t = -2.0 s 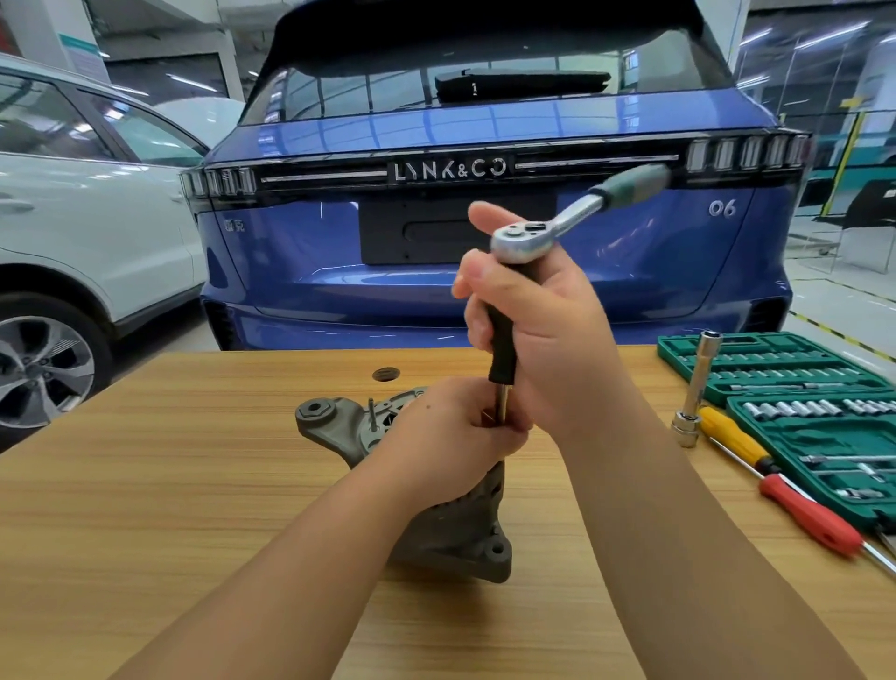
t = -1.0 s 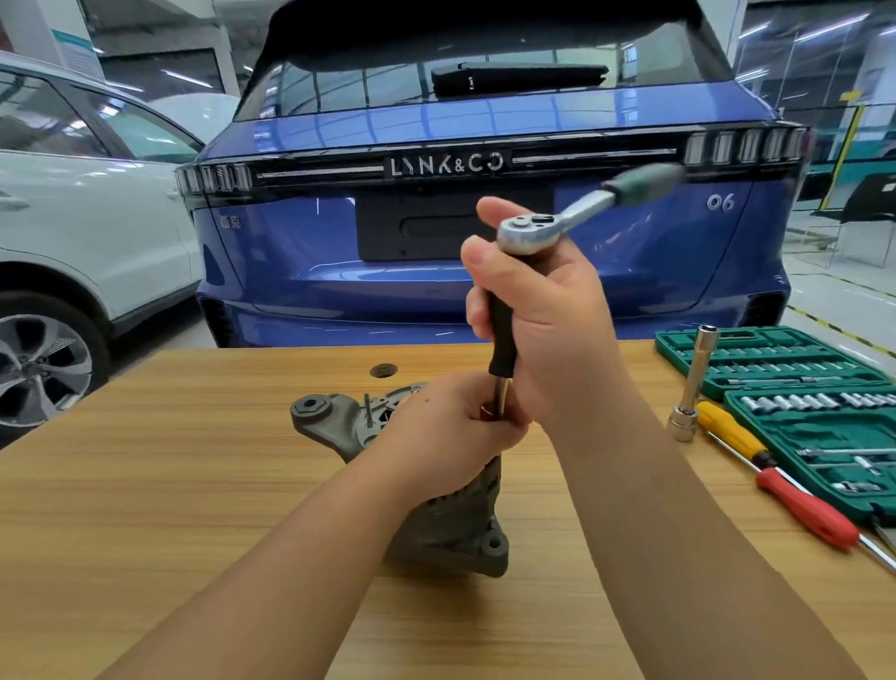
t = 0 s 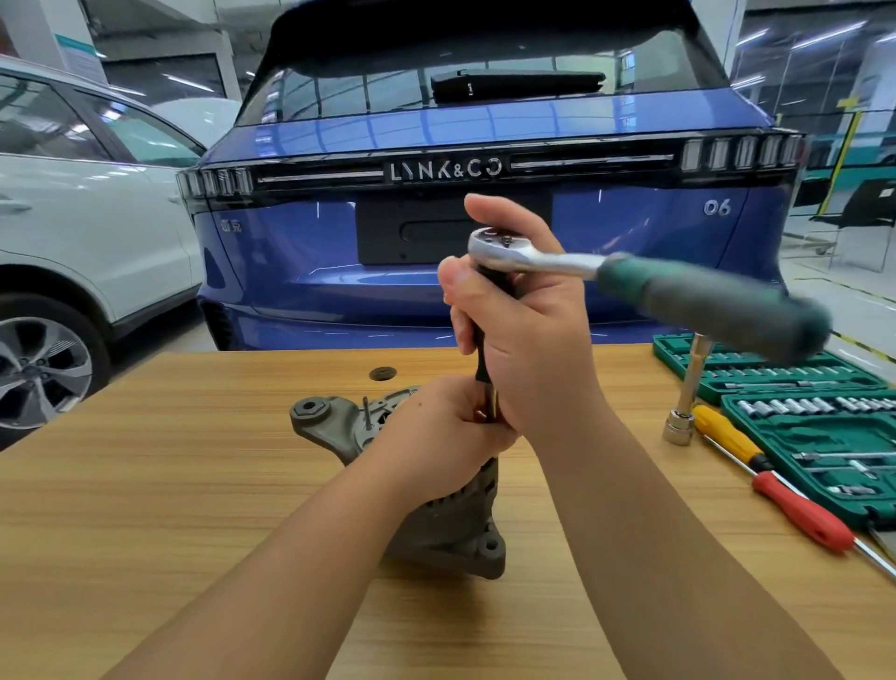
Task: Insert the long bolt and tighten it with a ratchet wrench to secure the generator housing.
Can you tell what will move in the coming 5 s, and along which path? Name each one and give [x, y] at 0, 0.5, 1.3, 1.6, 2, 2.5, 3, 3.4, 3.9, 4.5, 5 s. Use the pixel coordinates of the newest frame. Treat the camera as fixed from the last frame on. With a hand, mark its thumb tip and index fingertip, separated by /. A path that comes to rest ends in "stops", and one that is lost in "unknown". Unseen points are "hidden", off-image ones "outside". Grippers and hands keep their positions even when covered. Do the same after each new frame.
green-handled ratchet wrench with socket extension: [512, 254] [492, 249] [468, 267] [534, 239] [507, 257] [545, 237] [471, 269] [537, 235] [521, 252] [515, 249] [515, 240]
left hand: [516, 424]/[521, 433] [520, 427]/[523, 440] [513, 432]/[514, 447] [524, 421]/[529, 427] [520, 425]/[521, 436] [522, 424]/[528, 425] [482, 433]/[511, 452] [525, 416]/[530, 423] [522, 417]/[531, 421] [521, 416]/[531, 417] [524, 424]/[530, 428]
right hand: [445, 269]/[456, 208] [447, 243]/[459, 242] [471, 240]/[460, 214] [465, 251]/[471, 218] [488, 242]/[458, 200] [479, 248]/[481, 217] [471, 243]/[448, 208] [482, 246]/[478, 224] [530, 231]/[484, 187] [468, 262]/[490, 186] [473, 248]/[475, 269]

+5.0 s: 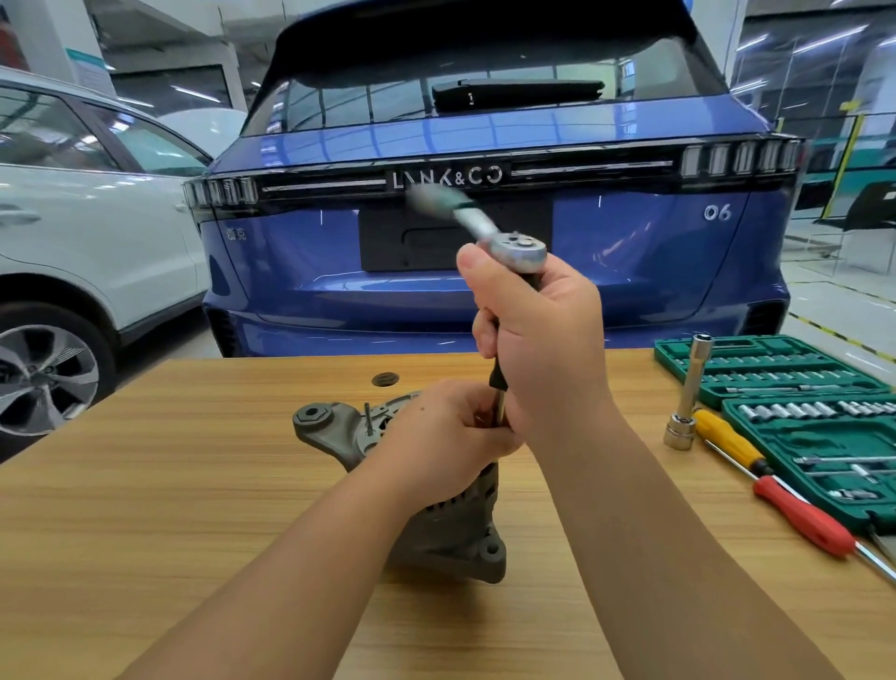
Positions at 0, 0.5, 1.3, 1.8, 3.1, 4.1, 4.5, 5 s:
green-handled ratchet wrench with socket extension: [512, 250] [493, 266] [495, 263] [553, 252] [466, 268] [529, 252] [507, 258] [519, 254]
left hand: [524, 429]/[530, 433] [514, 426]/[513, 440] [526, 414]/[541, 414] [528, 408]/[531, 425] [514, 422]/[514, 428] [528, 422]/[530, 422] [524, 415]/[528, 420] [528, 424]/[522, 436]
right hand: [471, 258]/[473, 278] [475, 270]/[459, 212] [485, 281]/[464, 212] [483, 253]/[481, 238] [480, 260]/[463, 221] [487, 242]/[489, 251] [468, 267]/[486, 201] [479, 239]/[480, 254]

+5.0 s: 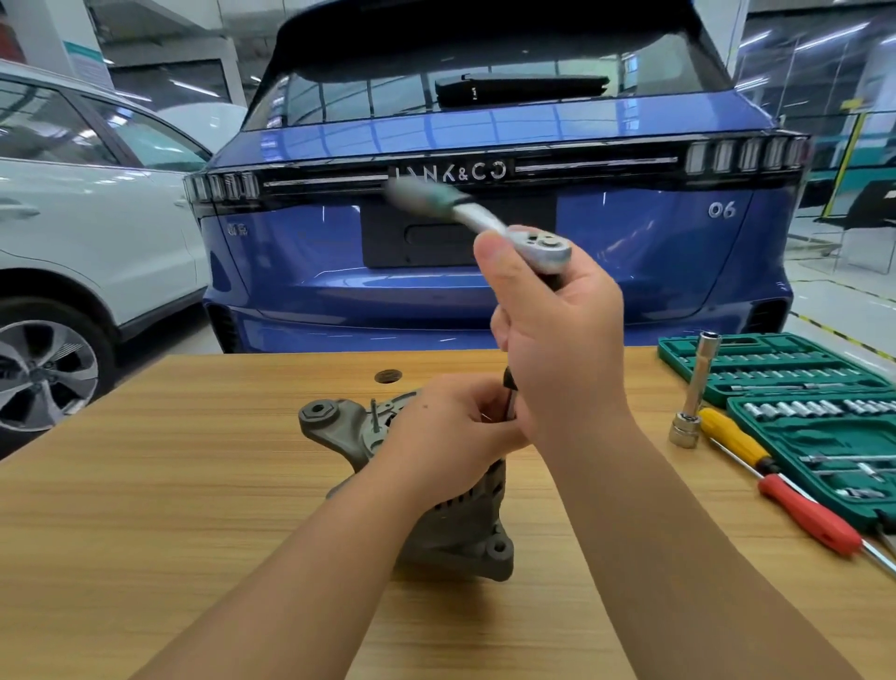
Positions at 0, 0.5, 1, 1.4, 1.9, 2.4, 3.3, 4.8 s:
green-handled ratchet wrench with socket extension: [532, 248] [519, 253] [563, 242] [524, 254] [559, 243] [514, 252] [505, 258] [512, 254]
left hand: [537, 421]/[530, 432] [531, 413]/[529, 420] [535, 411]/[541, 418] [529, 418]/[531, 430] [535, 416]/[541, 422] [531, 416]/[535, 424] [531, 416]/[537, 430] [534, 417]/[550, 420]
right hand: [492, 233]/[492, 248] [491, 268]/[495, 198] [502, 244]/[500, 233] [497, 264]/[496, 201] [495, 246]/[490, 244] [522, 251]/[486, 213] [500, 235]/[471, 199] [488, 271]/[489, 215]

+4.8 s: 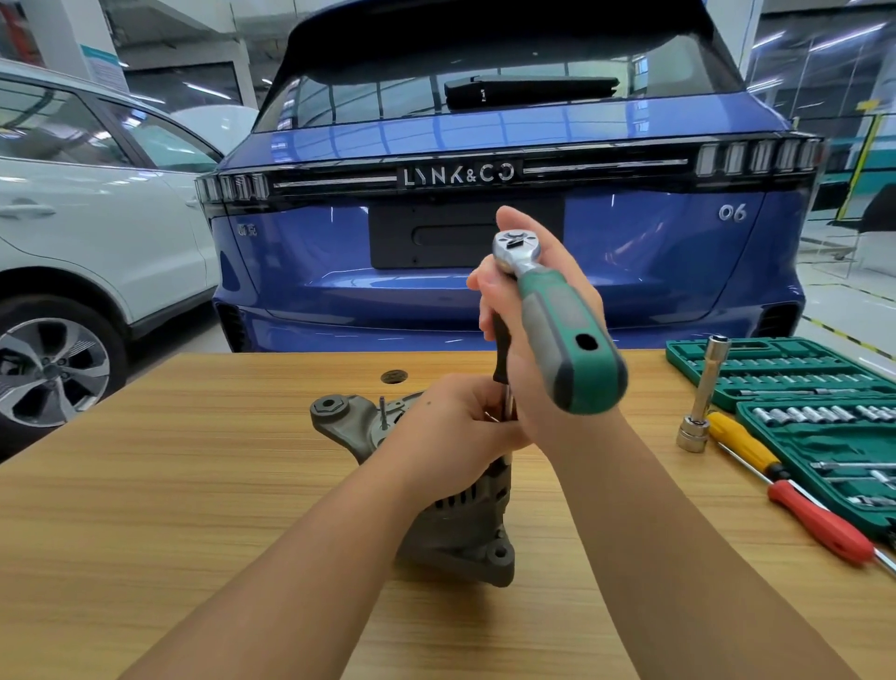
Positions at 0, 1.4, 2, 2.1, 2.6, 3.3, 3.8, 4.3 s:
green-handled ratchet wrench with socket extension: [519, 255] [537, 245] [543, 252] [554, 246] [534, 255] [529, 254] [494, 259] [524, 254]
left hand: [540, 419]/[556, 422] [538, 421]/[545, 421] stops
right hand: [495, 273]/[496, 217] [483, 267]/[494, 216] [500, 242]/[492, 249] [496, 247]/[494, 249] [525, 244]/[495, 209] [473, 262]/[502, 200] [489, 248]/[474, 243] [480, 271]/[507, 197]

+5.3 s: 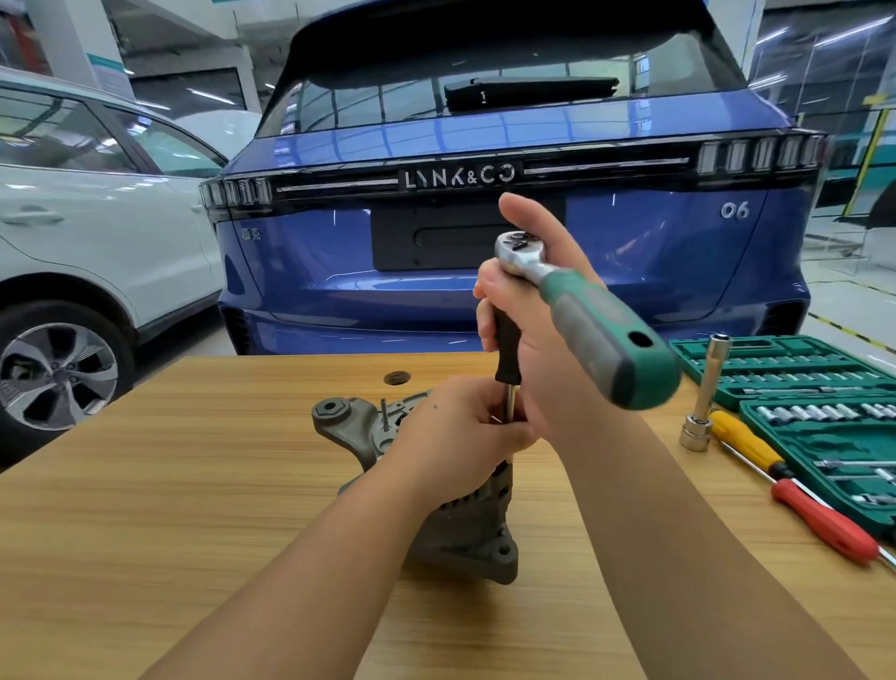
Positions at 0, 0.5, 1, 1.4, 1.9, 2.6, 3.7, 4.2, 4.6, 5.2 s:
green-handled ratchet wrench with socket extension: [524, 259] [535, 248] [502, 266] [535, 245] [511, 267] [535, 255] [511, 256] [549, 244] [512, 263] [534, 252]
right hand: [484, 269]/[498, 201] [481, 257]/[477, 259] [496, 283]/[464, 217] [482, 255]/[482, 270] [477, 285]/[473, 216] [479, 268]/[494, 202] [508, 277]/[483, 213] [485, 258]/[489, 229] [480, 257]/[474, 214] [478, 268]/[486, 214]

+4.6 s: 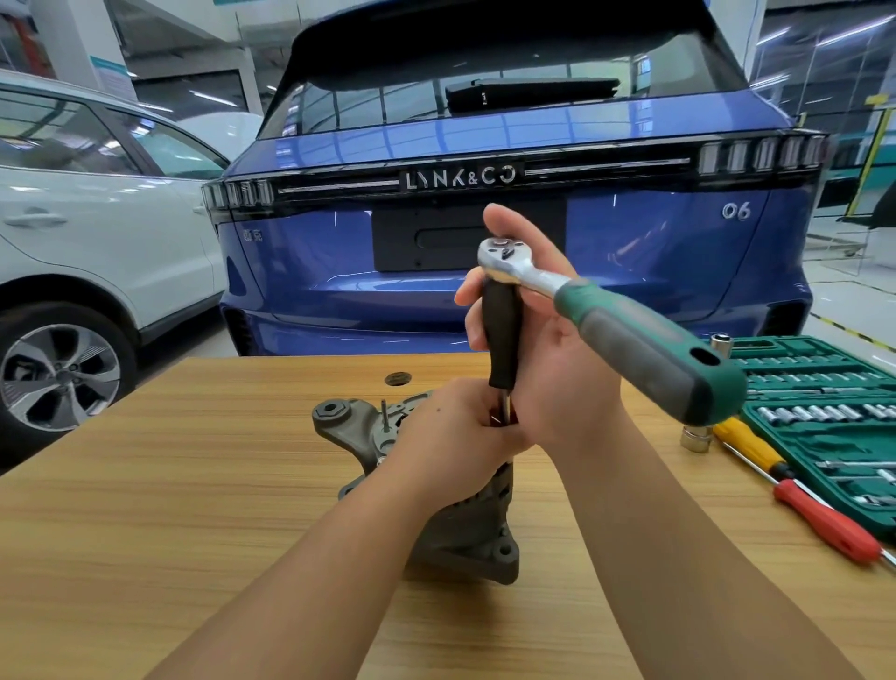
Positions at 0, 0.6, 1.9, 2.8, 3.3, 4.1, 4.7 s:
green-handled ratchet wrench with socket extension: [512, 264] [534, 252] [522, 261] [541, 260] [525, 257] [553, 233] [489, 230]
left hand: [533, 422]/[526, 438] [538, 423]/[537, 433] [537, 420]/[528, 439] [544, 425]/[532, 439] [516, 400]/[529, 386] [398, 399]/[392, 427] [402, 402]/[374, 447]
right hand: [481, 258]/[474, 215] [479, 269]/[486, 215] [493, 269]/[487, 211] [486, 251]/[494, 234] [467, 250]/[467, 259] [501, 214]/[507, 245] [427, 190]/[419, 238]

